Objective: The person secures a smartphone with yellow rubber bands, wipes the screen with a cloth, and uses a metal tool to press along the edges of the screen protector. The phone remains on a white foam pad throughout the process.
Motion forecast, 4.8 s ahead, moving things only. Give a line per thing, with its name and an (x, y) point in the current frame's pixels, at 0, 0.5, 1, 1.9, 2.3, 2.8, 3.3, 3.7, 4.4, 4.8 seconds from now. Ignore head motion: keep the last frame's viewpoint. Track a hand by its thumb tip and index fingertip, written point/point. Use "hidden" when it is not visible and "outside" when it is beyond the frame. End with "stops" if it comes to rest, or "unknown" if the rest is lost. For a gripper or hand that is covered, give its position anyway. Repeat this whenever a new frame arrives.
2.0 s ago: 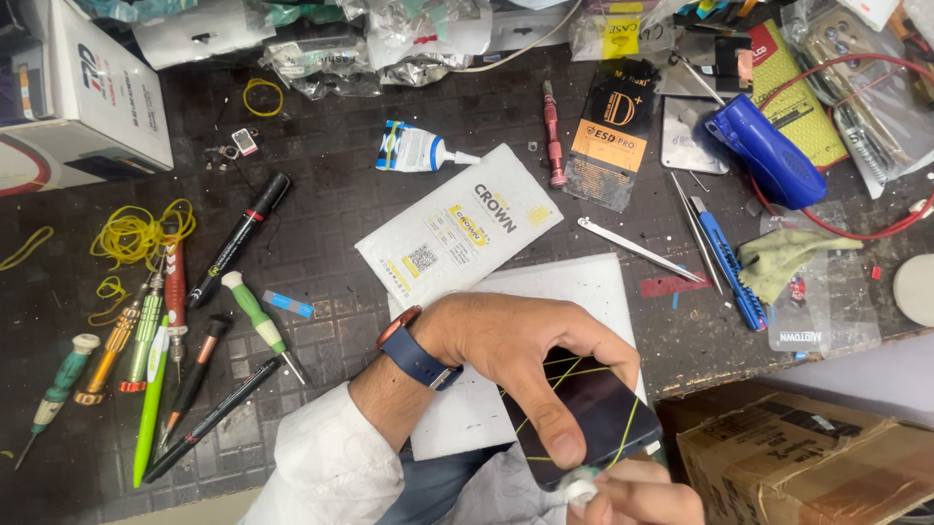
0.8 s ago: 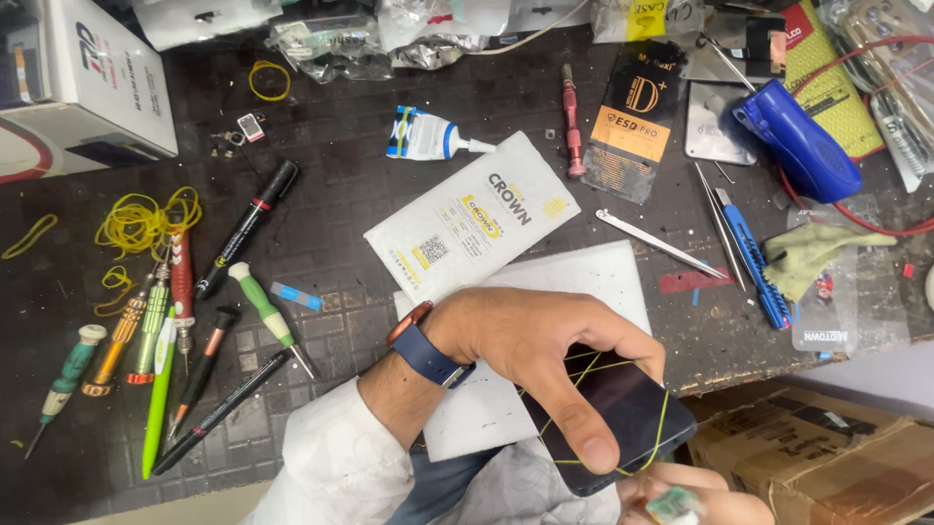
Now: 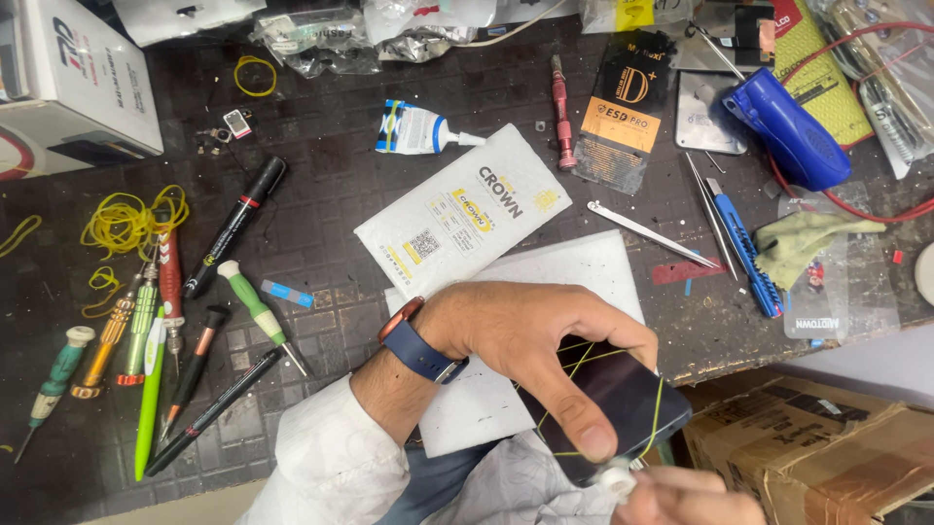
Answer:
white and orange toothbrush: (623, 494) (623, 488) (609, 489) (621, 497) (607, 500) (593, 504) (593, 510) (625, 500) (597, 510) (650, 491)
right hand: (632, 488)/(665, 489) (631, 475)/(669, 491) (626, 477)/(659, 490) (631, 476)/(669, 490) (620, 479)/(646, 493) (622, 471)/(649, 487) (611, 478)/(627, 485) (633, 477)/(666, 497) (616, 483)/(641, 493) (645, 478)/(676, 489)

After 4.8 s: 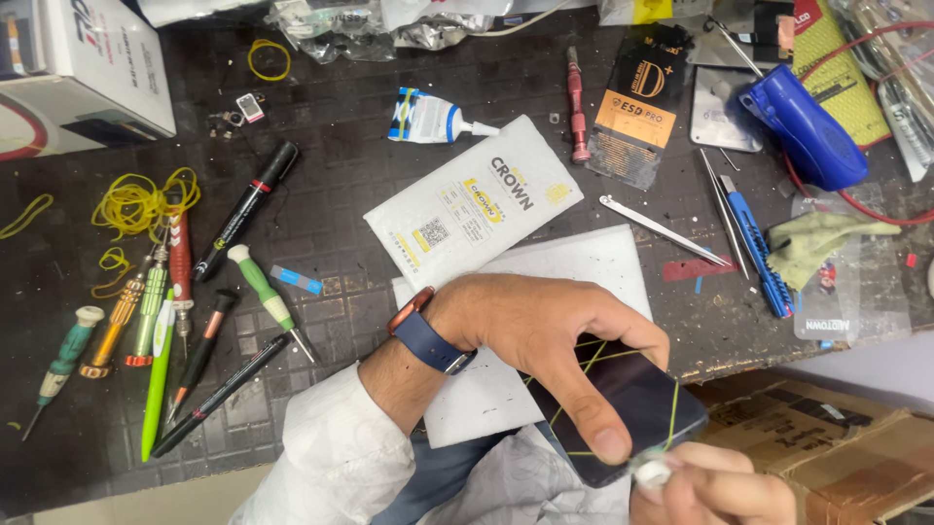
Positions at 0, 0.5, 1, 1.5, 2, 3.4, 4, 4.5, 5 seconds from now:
white and orange toothbrush: (654, 490) (613, 495) (611, 495) (629, 485) (617, 493) (633, 491) (633, 492) (613, 503) (581, 509)
left hand: (614, 469)/(618, 417) (610, 462)/(605, 412) (619, 462)/(618, 410) (616, 450)/(615, 403) (616, 459)/(617, 404) stops
right hand: (649, 476)/(681, 488) (640, 469)/(663, 487) (640, 472)/(668, 479) (644, 481)/(669, 485) (649, 470)/(674, 491) (644, 487)/(669, 493) (646, 484)/(672, 500) (630, 493)/(657, 501) (600, 518)/(623, 523)

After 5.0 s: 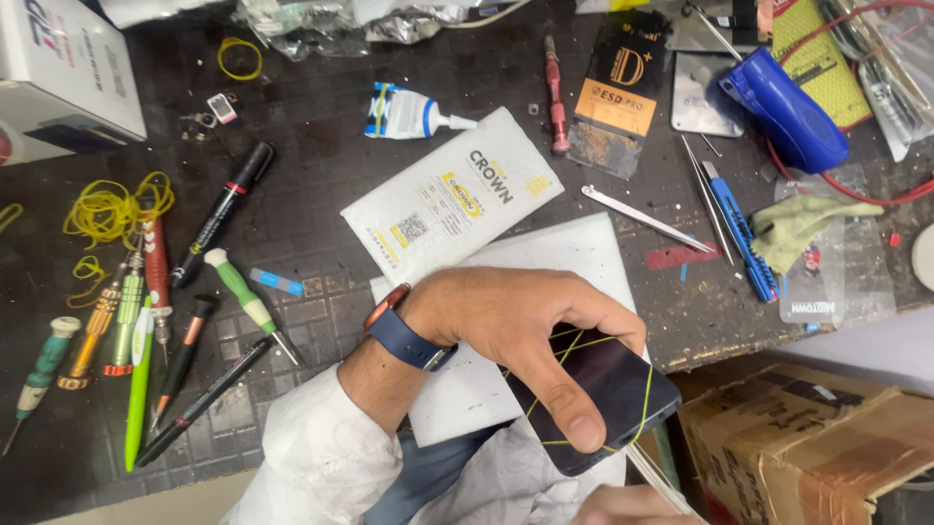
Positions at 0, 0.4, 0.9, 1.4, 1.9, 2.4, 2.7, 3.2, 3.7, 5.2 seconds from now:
black smartphone with yellow rubber bands: (591, 394) (591, 393) (584, 393) (578, 395) (579, 399) (578, 398) (573, 398) (579, 398) (587, 400) (593, 414)
white and orange toothbrush: (570, 501) (544, 508) (551, 513) (752, 181) (834, 185) (757, 180) stops
flat silver tweezers: (647, 219) (647, 219) (647, 219) (647, 219) (647, 219) (647, 219) (632, 233) (830, 290) (805, 471) (664, 517)
left hand: (593, 461)/(601, 405) (587, 460)/(606, 404) (582, 459)/(601, 401) (547, 476)/(589, 404) (541, 474)/(592, 403) (544, 476)/(593, 404) (536, 478)/(595, 401) (543, 476)/(602, 400) (558, 478)/(606, 403) (566, 491)/(609, 414)
right hand: (592, 507)/(615, 512) (560, 481)/(586, 479) (586, 491)/(591, 475) (739, 216)/(782, 155) (810, 189)/(845, 143) (672, 244)/(693, 203) (653, 253)/(662, 240) (767, 306)/(762, 297) (737, 462)/(759, 461) (676, 498)/(682, 500)

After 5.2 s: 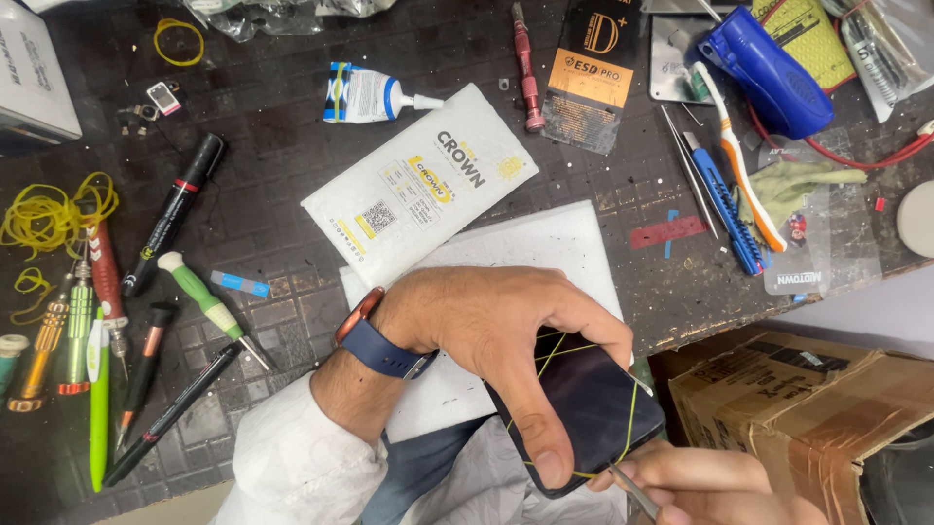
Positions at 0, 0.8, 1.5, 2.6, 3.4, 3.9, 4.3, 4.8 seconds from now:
black smartphone with yellow rubber bands: (575, 410) (578, 404) (572, 402) (572, 405) (574, 402) (573, 401) (573, 401) (569, 392)
flat silver tweezers: (651, 506) (618, 496) (559, 491) (721, 500) (726, 494) (723, 499) (665, 503) (631, 482)
left hand: (549, 491)/(592, 408) (560, 484)/(593, 404) (540, 485)/(569, 403) (544, 485)/(575, 402) (548, 480)/(577, 400) (548, 480)/(578, 400) (544, 481)/(585, 399) (549, 472)/(577, 391)
right hand: (663, 485)/(668, 487) (617, 471)/(645, 490) (575, 489)/(577, 452) (704, 492)/(714, 464) (677, 463)/(694, 452) (648, 465)/(672, 446) (641, 467)/(661, 456) (631, 446)/(636, 456)

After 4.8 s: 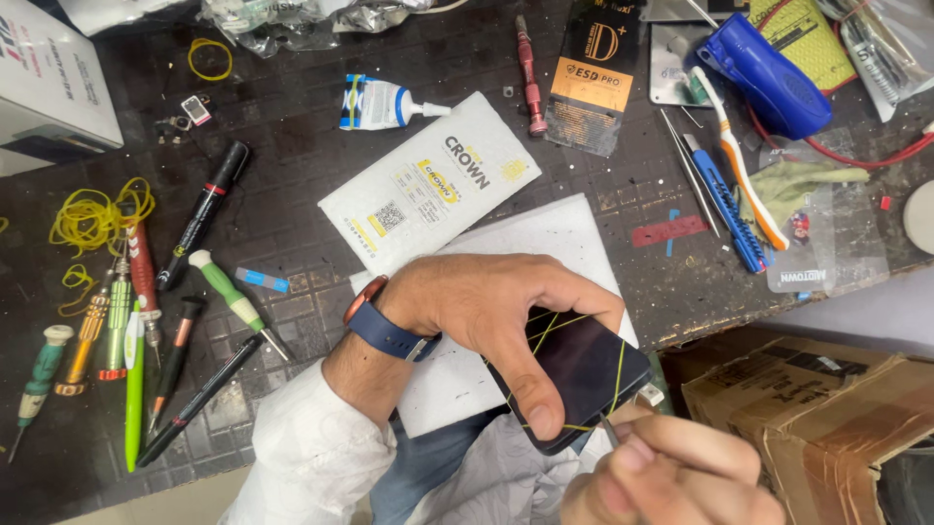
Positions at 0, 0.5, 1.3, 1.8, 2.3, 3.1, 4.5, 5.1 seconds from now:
flat silver tweezers: (625, 461) (540, 464) (611, 479) (713, 484) (720, 473) (695, 478) (650, 479) (685, 469)
right hand: (625, 427)/(632, 438) (505, 436)/(507, 463) (574, 471)/(624, 479) (692, 489)/(681, 448) (683, 466)/(678, 437) (642, 458)/(660, 438) (643, 466)/(641, 444) (664, 463)/(683, 442)

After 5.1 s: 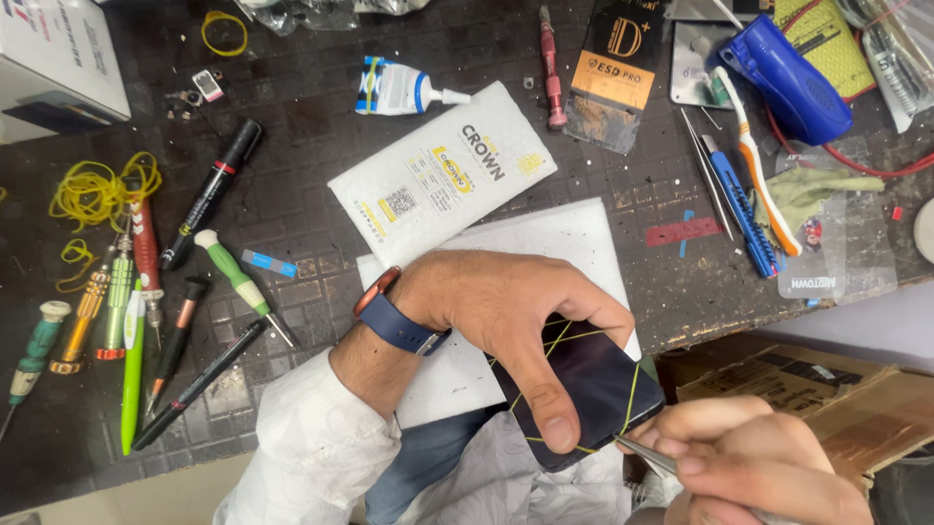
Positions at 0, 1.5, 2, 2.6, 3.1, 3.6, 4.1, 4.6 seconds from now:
flat silver tweezers: (700, 484) (740, 476) (685, 472) (722, 475) (779, 442) (721, 469) (726, 479) (709, 492)
left hand: (565, 460)/(590, 392) (564, 450)/(594, 387) (575, 440)/(588, 380) (586, 427)/(589, 371) (580, 440)/(588, 376) (574, 441)/(582, 380) (575, 437)/(585, 382) (582, 442)/(586, 387)
right hand: (679, 477)/(700, 456) (744, 447)/(749, 430) (664, 490)/(676, 462) (692, 480)/(678, 455) (754, 451)/(701, 459) (755, 477)/(732, 458) (768, 482)/(782, 469) (769, 483)/(718, 471)

